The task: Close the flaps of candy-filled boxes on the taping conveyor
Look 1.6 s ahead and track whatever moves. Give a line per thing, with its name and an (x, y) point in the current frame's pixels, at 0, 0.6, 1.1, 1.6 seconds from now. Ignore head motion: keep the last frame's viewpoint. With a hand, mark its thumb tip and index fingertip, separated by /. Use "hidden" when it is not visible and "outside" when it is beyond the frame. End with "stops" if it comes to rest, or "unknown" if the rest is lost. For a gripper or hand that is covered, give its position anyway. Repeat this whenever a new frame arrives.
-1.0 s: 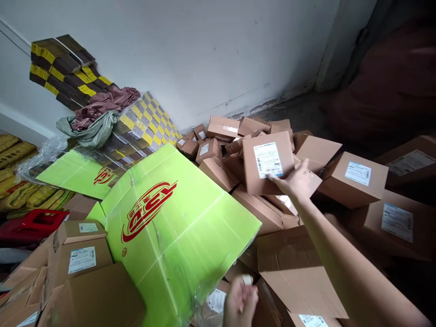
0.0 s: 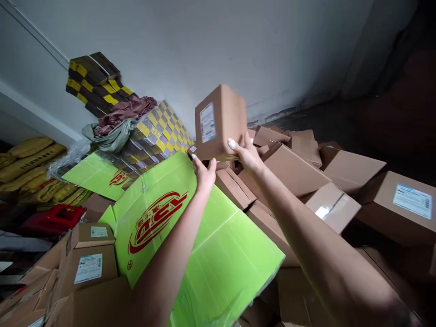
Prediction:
small sealed cardboard box with white label: (221, 123) (196, 152) stops
long sealed cardboard box: (310, 295) (310, 295) outside outside
left hand: (222, 162)/(202, 154) (238, 315)/(250, 291) outside/(268, 320) outside
right hand: (231, 139)/(243, 127) (262, 220)/(261, 215) unknown

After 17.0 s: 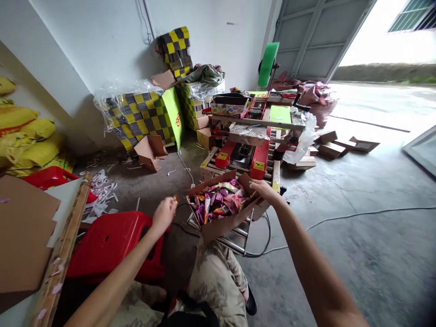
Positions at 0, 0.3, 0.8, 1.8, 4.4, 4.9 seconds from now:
right hand: (248, 186)/(247, 187) (253, 184)/(249, 184) (238, 200)/(237, 196) (228, 201)/(231, 189) outside (153, 229)/(160, 231)

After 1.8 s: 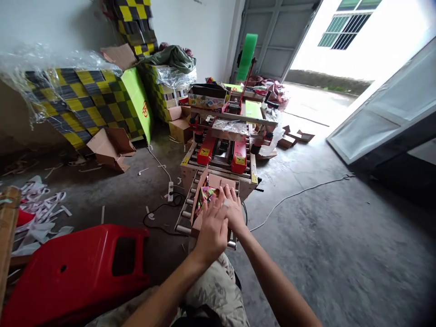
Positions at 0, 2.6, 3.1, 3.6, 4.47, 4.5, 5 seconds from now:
candy-filled cardboard box: hidden hidden (99, 267) (206, 202) (208, 207) (208, 206) (204, 203)

